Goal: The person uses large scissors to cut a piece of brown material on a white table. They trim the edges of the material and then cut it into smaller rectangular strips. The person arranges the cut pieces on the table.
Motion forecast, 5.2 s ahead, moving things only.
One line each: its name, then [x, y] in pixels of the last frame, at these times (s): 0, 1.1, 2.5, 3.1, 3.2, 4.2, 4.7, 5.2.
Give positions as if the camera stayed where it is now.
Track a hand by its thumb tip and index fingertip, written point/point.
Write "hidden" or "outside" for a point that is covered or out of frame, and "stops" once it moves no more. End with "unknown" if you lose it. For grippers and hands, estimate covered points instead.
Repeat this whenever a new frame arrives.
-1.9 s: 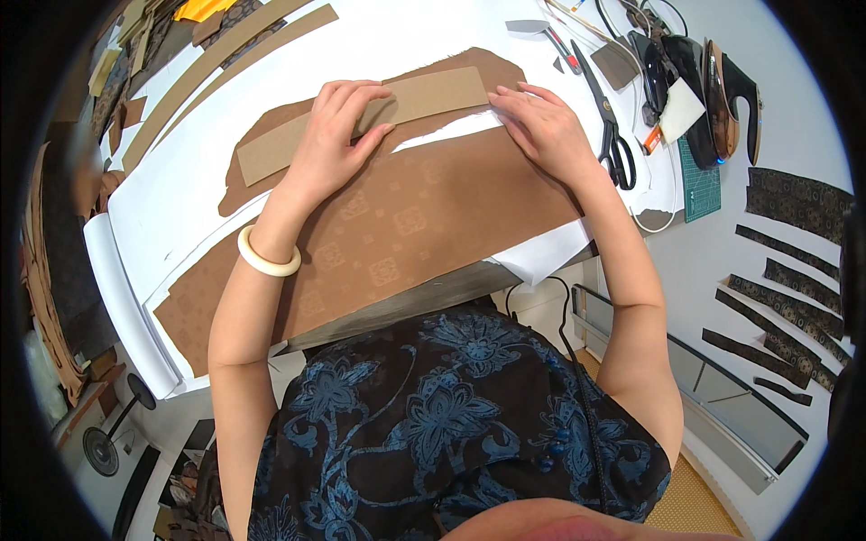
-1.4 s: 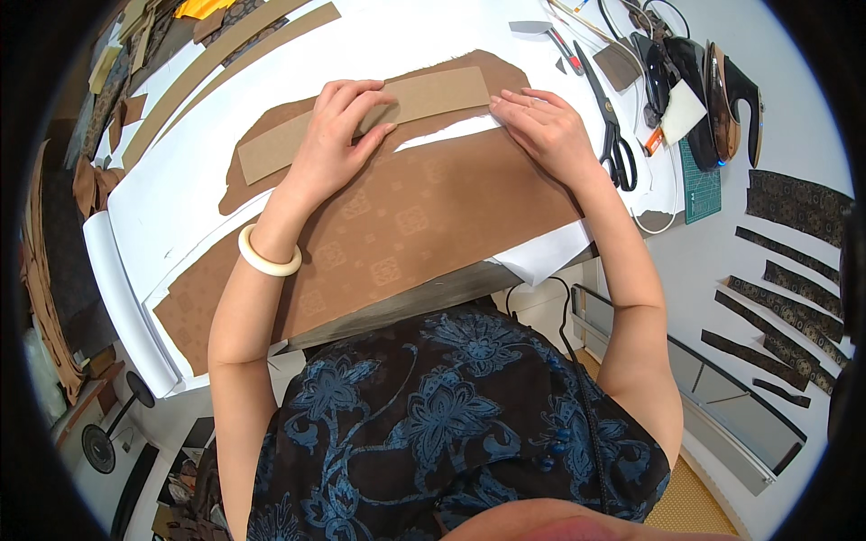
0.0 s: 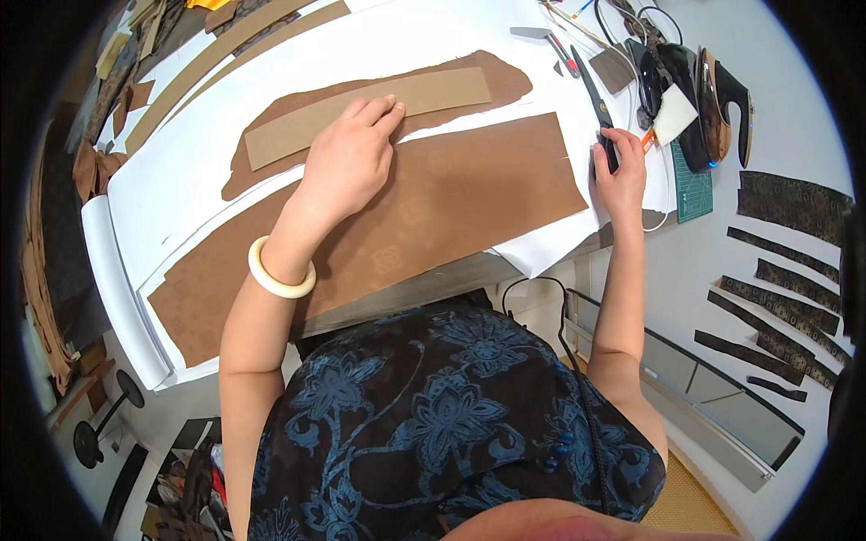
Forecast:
tan cardboard template strip: [363, 100] [355, 106] [361, 105] [375, 101] [375, 101] [388, 101] [380, 103] [380, 104]
left hand: [383, 139]/[398, 109] [254, 165]/[233, 119] [250, 170]/[234, 133] [248, 171]/[235, 133] [248, 171]/[235, 133] [290, 156]/[286, 116] [276, 159]/[269, 120] [277, 163]/[270, 122]
right hand: [600, 146]/[604, 133] [437, 100]/[430, 71] [443, 102]/[435, 69] [458, 102]/[454, 72] [458, 103]/[456, 73] [503, 100]/[497, 70] [494, 97]/[489, 65] [491, 93]/[483, 61]

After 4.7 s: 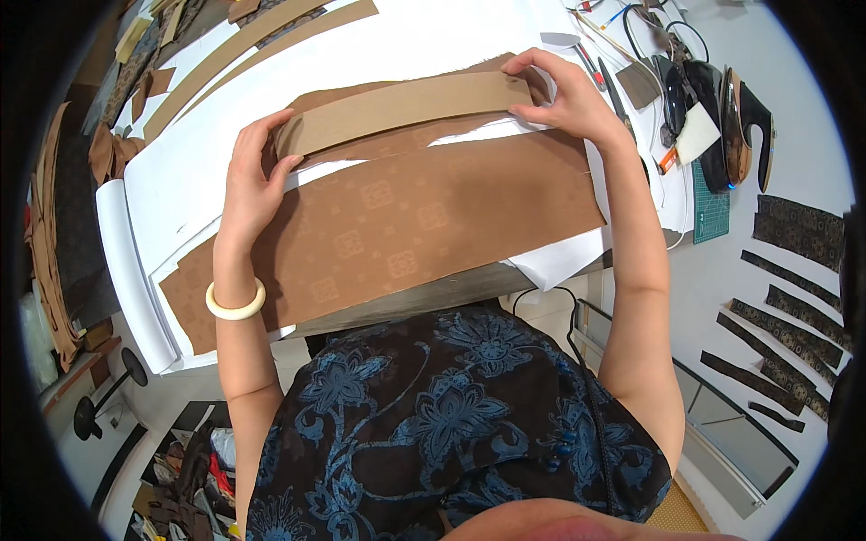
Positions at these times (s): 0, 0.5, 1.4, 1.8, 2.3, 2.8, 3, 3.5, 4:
large black scissors: [620, 111] [620, 111] [620, 111] [620, 111] [620, 111] [623, 118] [625, 120] [628, 127] [634, 139]
tan cardboard template strip: [403, 103] [402, 104] [400, 103] [398, 108] [402, 106] [404, 110] [405, 109] [444, 101] [444, 101]
small irregular brown fabric piece: [405, 135] [405, 135] [405, 135] [405, 135] [405, 135] [405, 135] [405, 135] [405, 135] [449, 115]
left hand: [296, 156]/[290, 116] [297, 160]/[291, 118] [378, 132]/[372, 93] [377, 136]/[375, 92] [379, 136]/[375, 92] [230, 129]/[236, 107] [238, 155]/[248, 135] [427, 102]/[442, 88] [547, 81]/[549, 77]
right hand: [519, 106]/[515, 72] [516, 102]/[509, 68] [521, 105]/[518, 75] [521, 113]/[512, 76] [522, 109]/[515, 73] [526, 111]/[519, 71] [527, 104]/[519, 70] [614, 164]/[624, 150] [627, 177]/[643, 155]

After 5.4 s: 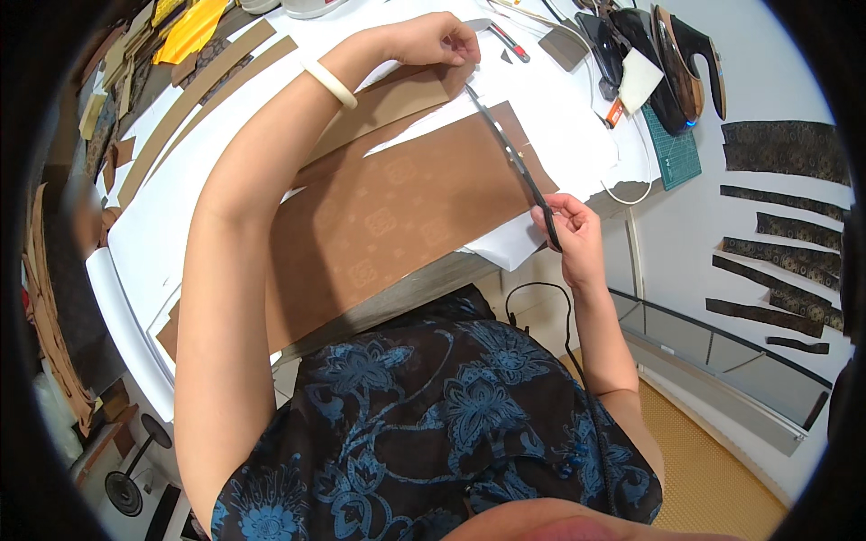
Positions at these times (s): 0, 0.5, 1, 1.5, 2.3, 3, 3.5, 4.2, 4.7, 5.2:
large black scissors: [516, 162] [493, 144] [492, 140] [493, 138] [485, 123] [600, 99] [537, 56] [528, 46] [510, 41] [487, 46]
small irregular brown fabric piece: [372, 137] [375, 142] [376, 143] [375, 142] [372, 143] [314, 114] [359, 146] [355, 150] stops
brown fabric scrap: hidden hidden hidden hidden [474, 72] [551, 267] hidden hidden hidden hidden
left hand: [465, 63]/[468, 62] [468, 70]/[469, 69] [473, 70]/[474, 69] [473, 69]/[473, 72] [478, 68]/[474, 74] [524, 145]/[528, 138] [418, 61]/[412, 57] [406, 58]/[401, 58] [402, 54]/[402, 48] [406, 56]/[406, 49]
right hand: [535, 212]/[537, 202] [516, 192]/[516, 190] [513, 190]/[513, 188] [516, 185]/[516, 185] [495, 163]/[502, 163] [612, 152]/[619, 144] [580, 95]/[583, 71] [575, 81]/[576, 51] [561, 70]/[559, 44] [538, 67]/[531, 46]

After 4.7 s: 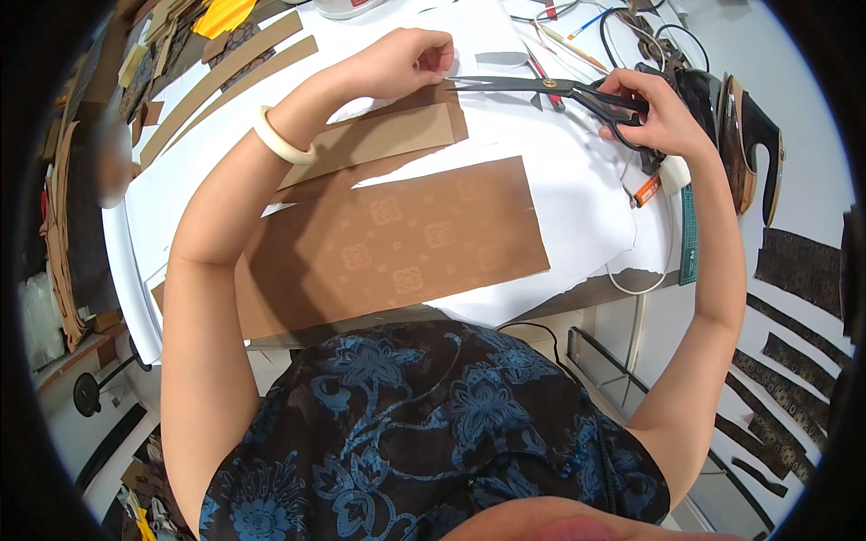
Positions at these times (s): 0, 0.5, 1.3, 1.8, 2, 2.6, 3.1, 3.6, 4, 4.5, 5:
large black scissors: [556, 85] [531, 85] [521, 82] [511, 81] [502, 80] [495, 82] [611, 70] [610, 163] [365, 233] [270, 293] [250, 278]
left hand: [435, 75]/[436, 69] [439, 78]/[440, 71] [441, 77]/[440, 71] [440, 78]/[439, 72] [439, 77]/[438, 71] [446, 74]/[443, 68] [581, 286]/[600, 282] [283, 209]/[288, 196] [237, 189]/[225, 195] [241, 178]/[232, 167] [239, 181]/[232, 165]
right hand: [604, 132]/[611, 101] [580, 122]/[580, 95] [567, 116]/[570, 91] [563, 118]/[562, 87] [554, 116]/[554, 88] [544, 113]/[543, 84] [635, 132]/[644, 107] [594, 216]/[607, 210] [384, 299]/[396, 277] [289, 323]/[306, 327] [271, 299]/[275, 314]

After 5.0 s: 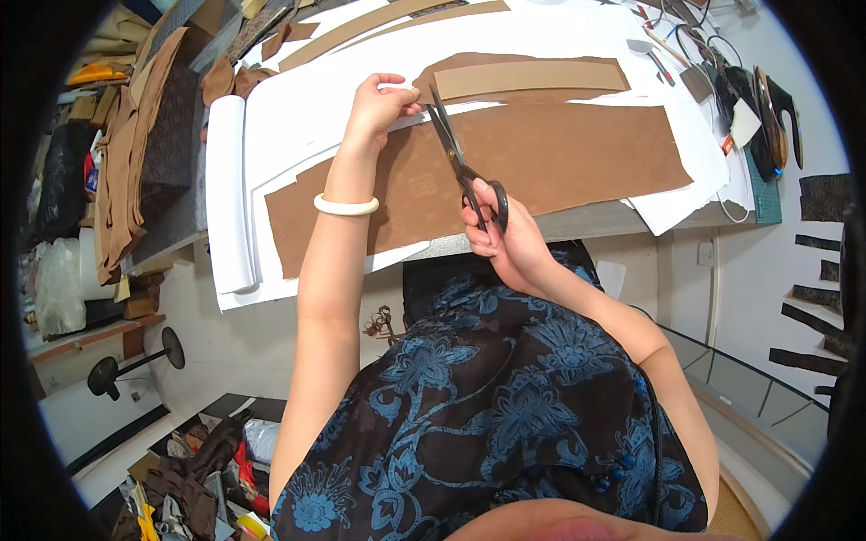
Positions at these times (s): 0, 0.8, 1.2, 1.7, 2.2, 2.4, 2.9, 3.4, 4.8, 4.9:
large black scissors: [456, 158] [448, 146] [449, 146] [444, 131] [467, 131] [657, 97] [662, 130] [656, 115] [627, 102] [626, 103]
large patterned brown fabric panel: [494, 162] [494, 162] [494, 162] [494, 162] [494, 162] [494, 162] [494, 162] [516, 196] [504, 207] [504, 207]
brown fabric scrap: hidden hidden hidden [417, 96] [412, 129] [390, 316] hidden hidden hidden hidden
left hand: [417, 92]/[404, 82] [415, 97]/[404, 84] [415, 97]/[411, 86] [414, 96]/[417, 88] [404, 135]/[408, 127] [374, 323]/[377, 322] [548, 161]/[546, 137] [575, 159]/[565, 135] [584, 152]/[566, 116] [584, 152]/[566, 116]
right hand: [483, 180]/[472, 205] [454, 171]/[455, 190] [456, 170]/[456, 188] [450, 147]/[451, 170] [482, 164]/[480, 169] [646, 146]/[652, 138] [697, 169]/[693, 152] [694, 124]/[687, 117] [667, 95]/[660, 102] [667, 95]/[660, 102]

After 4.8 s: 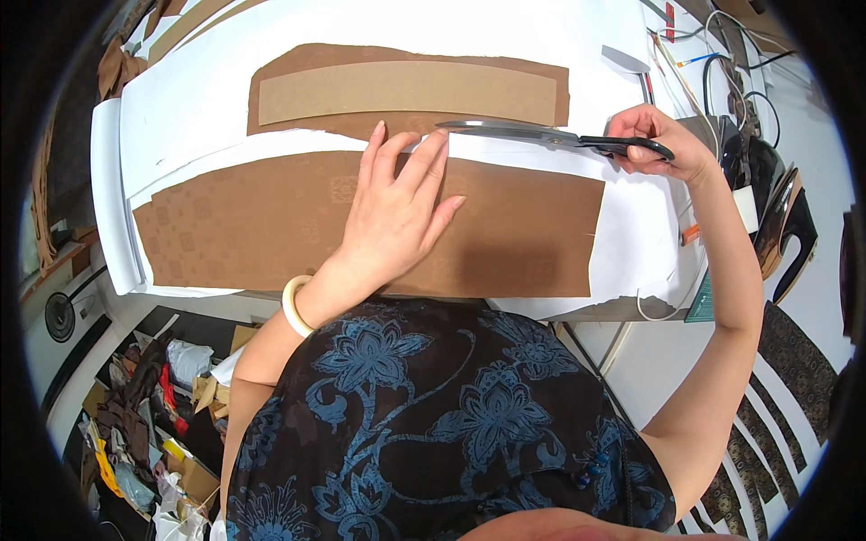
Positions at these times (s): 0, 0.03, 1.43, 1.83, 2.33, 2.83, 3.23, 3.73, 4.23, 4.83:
large black scissors: [560, 138] [560, 138] [531, 130] [530, 130] [527, 132] [500, 131] [484, 132] [462, 131] [444, 127] [430, 127]
small irregular brown fabric piece: [409, 120] [409, 120] [389, 121] [390, 120] [390, 122] [367, 123] [353, 123] [336, 122] [328, 122] [318, 126]
left hand: [453, 200]/[441, 146] [454, 200]/[441, 147] [433, 196]/[416, 147] stops
right hand: [629, 154]/[619, 153] [629, 155]/[618, 152] [605, 137]/[599, 146] [600, 142]/[599, 147] [601, 148]/[602, 149] [578, 142]/[581, 148] [560, 144]/[565, 149] [537, 141]/[548, 147] [518, 138]/[528, 142] [502, 137]/[514, 135]

